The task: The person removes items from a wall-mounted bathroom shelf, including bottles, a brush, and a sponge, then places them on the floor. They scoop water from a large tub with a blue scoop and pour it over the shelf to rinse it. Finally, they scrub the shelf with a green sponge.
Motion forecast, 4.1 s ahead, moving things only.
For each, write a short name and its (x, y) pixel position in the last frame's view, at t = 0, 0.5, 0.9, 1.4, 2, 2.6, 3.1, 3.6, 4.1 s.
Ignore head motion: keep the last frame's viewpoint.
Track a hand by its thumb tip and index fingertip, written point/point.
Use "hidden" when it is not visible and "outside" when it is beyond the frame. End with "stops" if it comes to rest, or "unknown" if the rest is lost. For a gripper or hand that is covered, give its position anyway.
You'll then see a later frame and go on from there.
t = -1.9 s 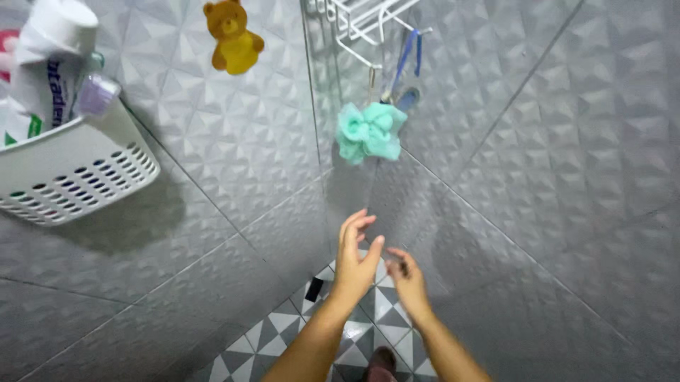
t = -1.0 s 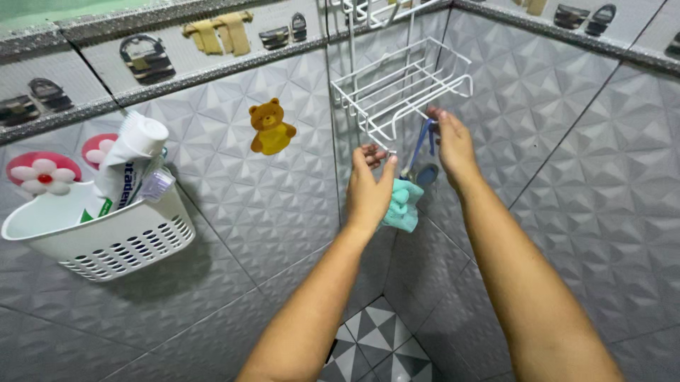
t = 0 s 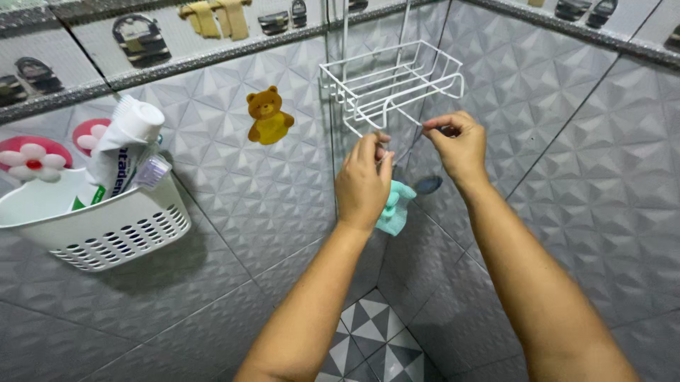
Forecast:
teal mesh bath pouf: (394, 208) (404, 253) (411, 329) outside outside outside outside outside outside
small blue scrubber with a cord: (427, 186) (433, 241) hidden hidden hidden outside hidden hidden hidden
left hand: (391, 154)/(382, 139) (409, 202)/(393, 180) (444, 304)/(442, 280) outside outside outside outside outside outside
right hand: (425, 131)/(427, 125) (420, 202)/(416, 192) (431, 308)/(426, 302) outside outside outside outside outside outside

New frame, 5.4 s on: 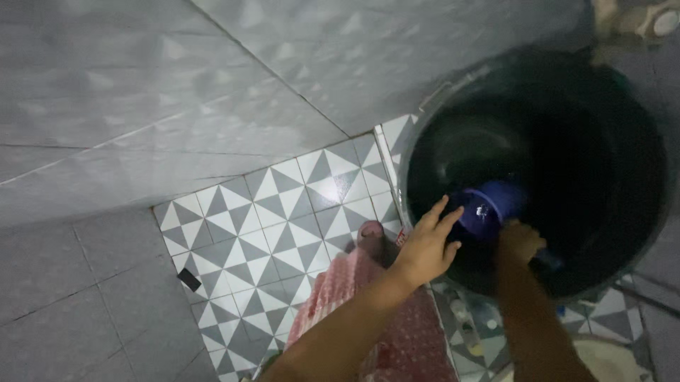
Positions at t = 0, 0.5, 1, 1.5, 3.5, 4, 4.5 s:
blue plastic water scoop: (489, 209) (504, 275) (370, 308) outside hidden outside outside
left hand: (457, 245)/(460, 207) (416, 288)/(414, 252) (333, 314)/(310, 284) (63, 341)/(17, 309) unknown
right hand: (502, 235)/(512, 232) (498, 279)/(506, 284) (420, 251)/(416, 249) (37, 352)/(57, 332) unknown

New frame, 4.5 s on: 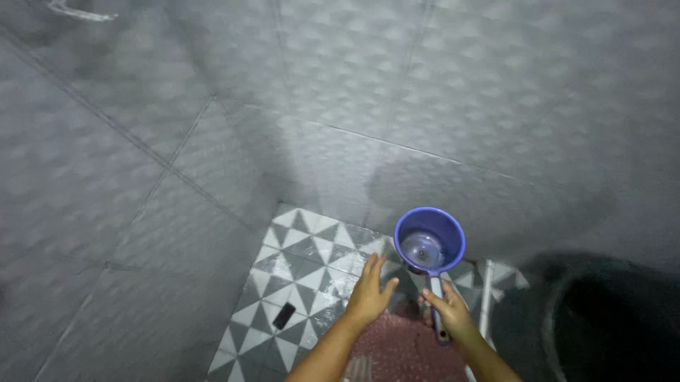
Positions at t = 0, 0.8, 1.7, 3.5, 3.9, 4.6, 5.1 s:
blue plastic water scoop: (429, 242) (534, 319) (587, 327) hidden hidden hidden outside
left hand: (397, 279)/(383, 253) (518, 350)/(517, 321) (511, 326)/(511, 299) outside unknown
right hand: (426, 290)/(425, 284) (509, 346)/(517, 338) (566, 364)/(566, 364) unknown

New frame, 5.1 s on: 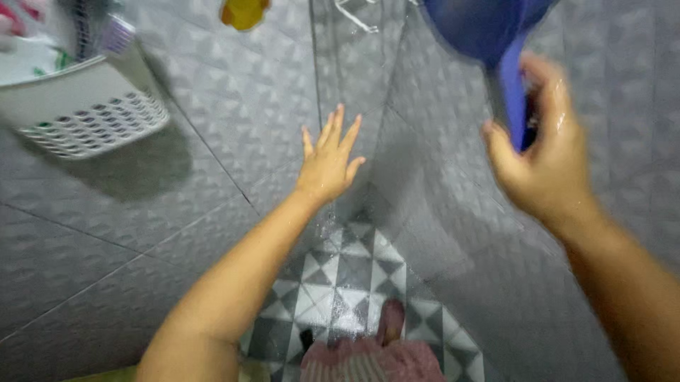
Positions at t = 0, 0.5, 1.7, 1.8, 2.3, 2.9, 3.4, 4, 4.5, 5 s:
blue plastic water scoop: (483, 21) (472, 314) outside stops
black rectangular pad: (306, 338) (306, 338) (306, 338) (306, 338) (306, 338) (280, 258) (255, 285) (331, 271) (456, 370) outside
left hand: (362, 158)/(356, 116) (432, 342)/(432, 313) (323, 368)/(318, 343) (316, 365)/(311, 344) (300, 334)/(291, 319) (269, 310)/(259, 311) (236, 329)/(227, 331) (298, 321)/(297, 321) outside outside
right hand: (492, 130)/(519, 75) (454, 378)/(468, 358) (357, 349)/(366, 329) (335, 350)/(340, 331) (311, 336)/(312, 327) (295, 326)/(296, 315) (275, 337)/(273, 325) (315, 319)/(326, 310) outside outside

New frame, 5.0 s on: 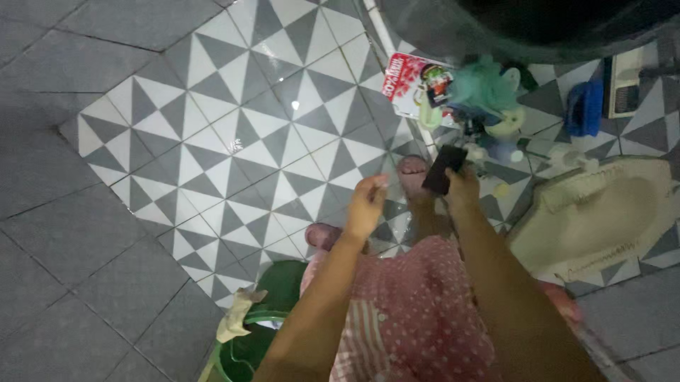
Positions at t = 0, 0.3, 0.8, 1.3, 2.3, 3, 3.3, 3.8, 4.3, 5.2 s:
blue plastic water scoop: outside outside outside outside (541, 15) (519, 77) (456, 67) (283, 101) (295, 171) (323, 43)
black rectangular pad: (444, 170) (352, 132) stops
green scouring sponge: (523, 76) hidden hidden hidden (341, 152) (380, 165) (385, 165) hidden hidden (328, 181)
left hand: (384, 186)/(384, 178) (445, 144)/(443, 133) (471, 114)/(474, 100) (442, 121)/(435, 106) (329, 128)/(342, 132) (375, 155)/(384, 147) (384, 155)/(388, 153) (275, 151)/(282, 141) (283, 174)/(293, 172) (308, 171)/(314, 156)
right hand: (448, 170)/(453, 161) (472, 110)/(475, 101) (511, 39)/(516, 37) (514, 86)/(519, 71) (582, 4)/(604, 8) (529, 112)/(546, 91) (442, 141)/(447, 114) (289, 132)/(282, 136) (271, 179)/(265, 164) (318, 159)/(314, 139)

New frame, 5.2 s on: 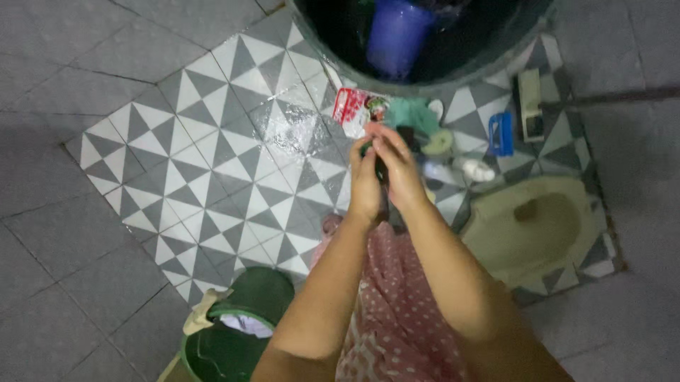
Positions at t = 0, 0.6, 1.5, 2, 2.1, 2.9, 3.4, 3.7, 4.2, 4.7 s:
green scouring sponge: (377, 162) (460, 167) (466, 159) (451, 186) (450, 201) (321, 280) outside (80, 366) hidden hidden
left hand: (368, 149)/(372, 137) (397, 156)/(415, 149) (401, 168)/(423, 163) (366, 201)/(386, 189) (371, 213)/(387, 201) (306, 294)/(317, 280) outside outside/(58, 344) unknown
right hand: (378, 140)/(376, 122) (464, 156)/(461, 157) (484, 146)/(475, 147) (452, 173)/(449, 171) (447, 186)/(444, 184) (312, 256)/(308, 258) (94, 368)/(112, 368) (14, 365)/(7, 363) unknown

